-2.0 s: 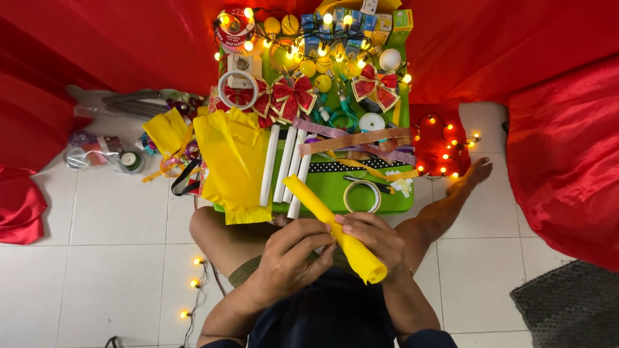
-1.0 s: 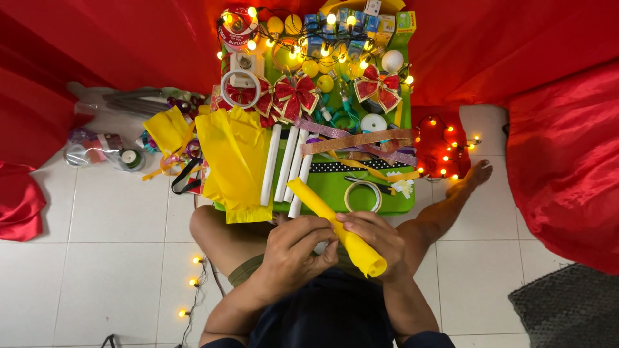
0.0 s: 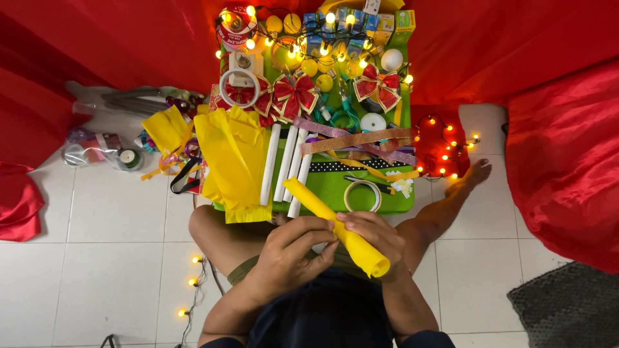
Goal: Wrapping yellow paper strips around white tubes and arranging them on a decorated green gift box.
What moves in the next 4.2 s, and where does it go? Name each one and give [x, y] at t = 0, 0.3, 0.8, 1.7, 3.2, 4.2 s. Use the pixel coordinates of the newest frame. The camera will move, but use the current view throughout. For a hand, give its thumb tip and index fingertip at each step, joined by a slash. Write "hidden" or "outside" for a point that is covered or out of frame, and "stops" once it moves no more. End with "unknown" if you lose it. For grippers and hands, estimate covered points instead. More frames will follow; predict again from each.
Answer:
yellow paper-wrapped tube: [337, 225] [336, 226] [336, 225] [336, 226] [334, 238] [332, 207]
left hand: [334, 244]/[333, 236] [333, 244]/[333, 235] [333, 241]/[334, 232] [333, 240]/[332, 234] [327, 250]/[335, 224] [335, 224]/[323, 205]
right hand: [337, 240]/[344, 225] [337, 241]/[343, 225] [338, 240]/[343, 223] [338, 240]/[343, 223] [351, 235]/[349, 208] [343, 205]/[345, 200]

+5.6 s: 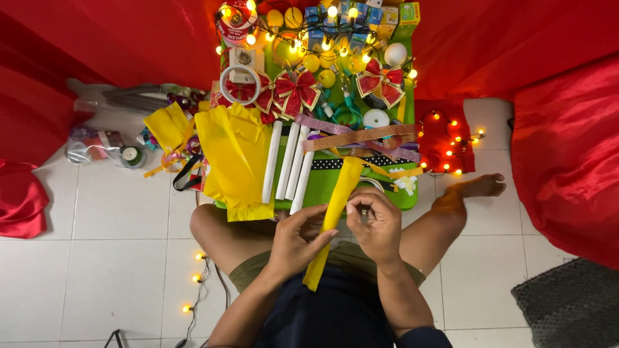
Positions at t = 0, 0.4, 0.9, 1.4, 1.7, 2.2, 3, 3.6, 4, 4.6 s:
yellow paper-wrapped tube: [331, 222] [333, 228] [335, 232] [333, 232] [315, 219] [317, 219] [294, 211] [272, 186] [294, 188] [306, 195]
small white tape backing strip: hidden hidden [354, 206] [373, 208] [429, 196] [413, 187] [414, 187] [412, 186] hidden hidden
left hand: [337, 235]/[328, 206] [337, 237]/[332, 210] [338, 235]/[337, 211] [334, 234]/[337, 211] [315, 223]/[314, 199] [320, 222]/[317, 200] [296, 212]/[293, 189] [263, 185]/[262, 165] [291, 190]/[286, 171] [317, 214]/[309, 182]
right hand: [350, 202]/[347, 204] [352, 204]/[351, 206] [357, 203]/[356, 205] [372, 203]/[369, 208] [422, 186]/[424, 185] [414, 192]/[414, 193] [412, 191]/[417, 191] [411, 189]/[416, 188] [361, 211]/[361, 197] [324, 231]/[325, 212]

